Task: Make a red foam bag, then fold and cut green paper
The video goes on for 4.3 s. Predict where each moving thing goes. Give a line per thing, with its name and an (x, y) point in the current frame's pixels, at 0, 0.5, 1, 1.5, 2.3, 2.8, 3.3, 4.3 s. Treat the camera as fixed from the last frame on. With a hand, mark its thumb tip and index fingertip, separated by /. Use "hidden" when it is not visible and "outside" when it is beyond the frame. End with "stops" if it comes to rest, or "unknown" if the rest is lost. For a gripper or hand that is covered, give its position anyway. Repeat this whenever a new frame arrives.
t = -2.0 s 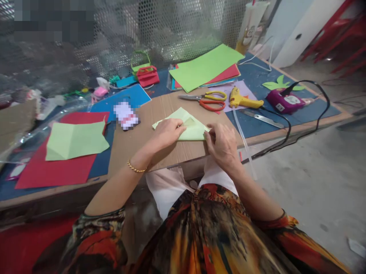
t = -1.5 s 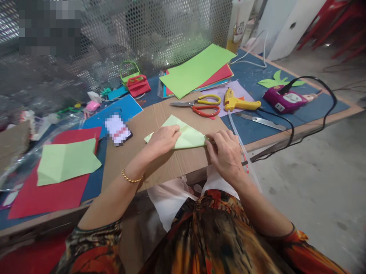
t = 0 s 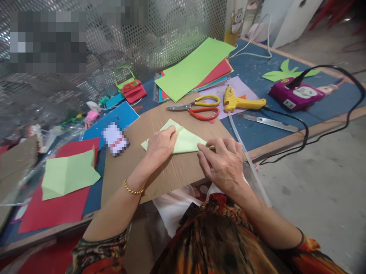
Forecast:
left hand: (175, 133)/(175, 139) (176, 133)/(176, 139) (176, 132)/(176, 136) (178, 130)/(178, 132) (177, 129)/(177, 133) (179, 130)/(177, 128) (181, 129)/(184, 134) (197, 141)/(185, 134)
right hand: (200, 150)/(199, 148) (200, 150)/(200, 151) (200, 150)/(198, 145) (200, 150)/(198, 144) (200, 150)/(197, 144) (201, 149)/(199, 144) (202, 149)/(199, 145) (204, 167)/(202, 154)

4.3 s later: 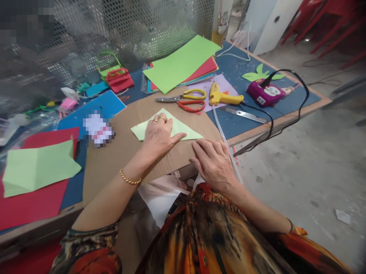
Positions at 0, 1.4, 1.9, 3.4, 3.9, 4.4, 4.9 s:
left hand: (185, 132)/(173, 126) (166, 124)/(168, 110) (164, 126)/(170, 112) (166, 124)/(173, 120) (171, 125)/(174, 121) (172, 129)/(175, 122) (178, 129)/(173, 118)
right hand: (191, 155)/(189, 144) (195, 137)/(193, 138) (195, 138)/(194, 142) (194, 139)/(195, 139) (192, 138)/(192, 142) (188, 143)/(193, 144) (184, 157)/(187, 141)

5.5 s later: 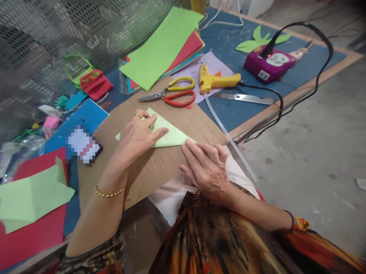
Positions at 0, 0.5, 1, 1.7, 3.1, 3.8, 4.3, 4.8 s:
folded pale green paper: (158, 132) (159, 131) (158, 131) (158, 131) (154, 134) (151, 133) (150, 134) (143, 138)
left hand: (165, 127)/(158, 122) (167, 126)/(156, 118) (171, 129)/(155, 117) (173, 134)/(157, 118) (178, 134)/(158, 115) (177, 132)/(162, 125) (174, 132)/(164, 124) (178, 133)/(166, 126)
right hand: (182, 162)/(180, 147) (181, 163)/(179, 149) (182, 162)/(181, 150) (193, 161)/(190, 152) (182, 165)/(180, 147) (181, 165)/(180, 148) (181, 161)/(179, 147) (173, 166)/(173, 141)

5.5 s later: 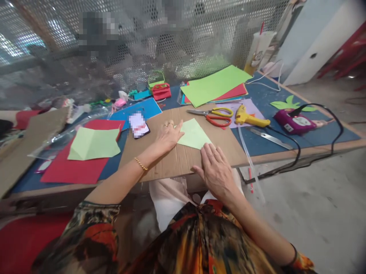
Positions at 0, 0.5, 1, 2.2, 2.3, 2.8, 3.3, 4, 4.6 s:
folded pale green paper: (192, 134) (187, 133) (191, 134) (189, 135) (189, 135) (189, 135) (190, 135) (194, 143) (197, 160)
left hand: (182, 133)/(181, 122) (209, 144)/(212, 131) (184, 135)/(183, 123) (207, 168)/(200, 146) (205, 169)/(200, 147) (206, 170)/(204, 150) (186, 158)/(181, 141) (202, 164)/(199, 151) (161, 170)/(177, 168)
right hand: (192, 166)/(200, 149) (191, 163)/(198, 149) (189, 162)/(197, 147) (198, 163)/(199, 148) (198, 163)/(199, 149) (203, 168)/(208, 153) (196, 170)/(198, 150) (192, 185)/(194, 191) (203, 177)/(201, 161)

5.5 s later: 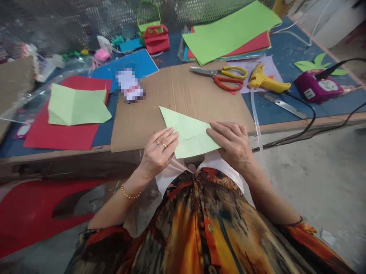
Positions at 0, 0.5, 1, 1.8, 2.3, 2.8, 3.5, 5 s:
folded pale green paper: (189, 135) (188, 132) (187, 131) (199, 148) (206, 101) (200, 114) (194, 121) (201, 138)
left hand: (172, 146)/(183, 141) (169, 138)/(178, 138) (167, 143)/(178, 136) (212, 134)/(207, 134) (203, 74)/(191, 81) (180, 102)/(171, 105) (174, 120)/(172, 112) (174, 120)/(174, 128)
right hand: (218, 139)/(204, 131) (217, 138)/(205, 134) (214, 137)/(206, 135) (221, 141)/(213, 133) (220, 122)/(211, 120) (217, 117)/(218, 122) (215, 122)/(215, 113) (221, 129)/(222, 133)

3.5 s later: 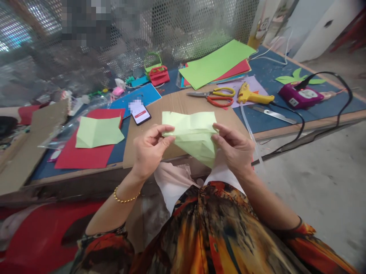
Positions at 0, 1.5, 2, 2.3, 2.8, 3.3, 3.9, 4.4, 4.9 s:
folded pale green paper: (192, 135) (200, 148) (197, 151) (196, 149) (196, 153) stops
left hand: (175, 136)/(174, 129) (176, 136)/(176, 143) (182, 138)/(178, 137) (177, 133)/(175, 140) (181, 133)/(183, 137) (182, 133)/(184, 138) (205, 142)/(195, 138) (196, 134)/(189, 137) (193, 136)/(188, 140)
right hand: (211, 135)/(211, 126) (217, 140)/(220, 144) (218, 141)/(222, 146) (217, 145)/(220, 149) (201, 148)/(199, 139) (198, 145)/(198, 148) (199, 145)/(201, 154) (199, 143)/(202, 147) (201, 143)/(207, 151)

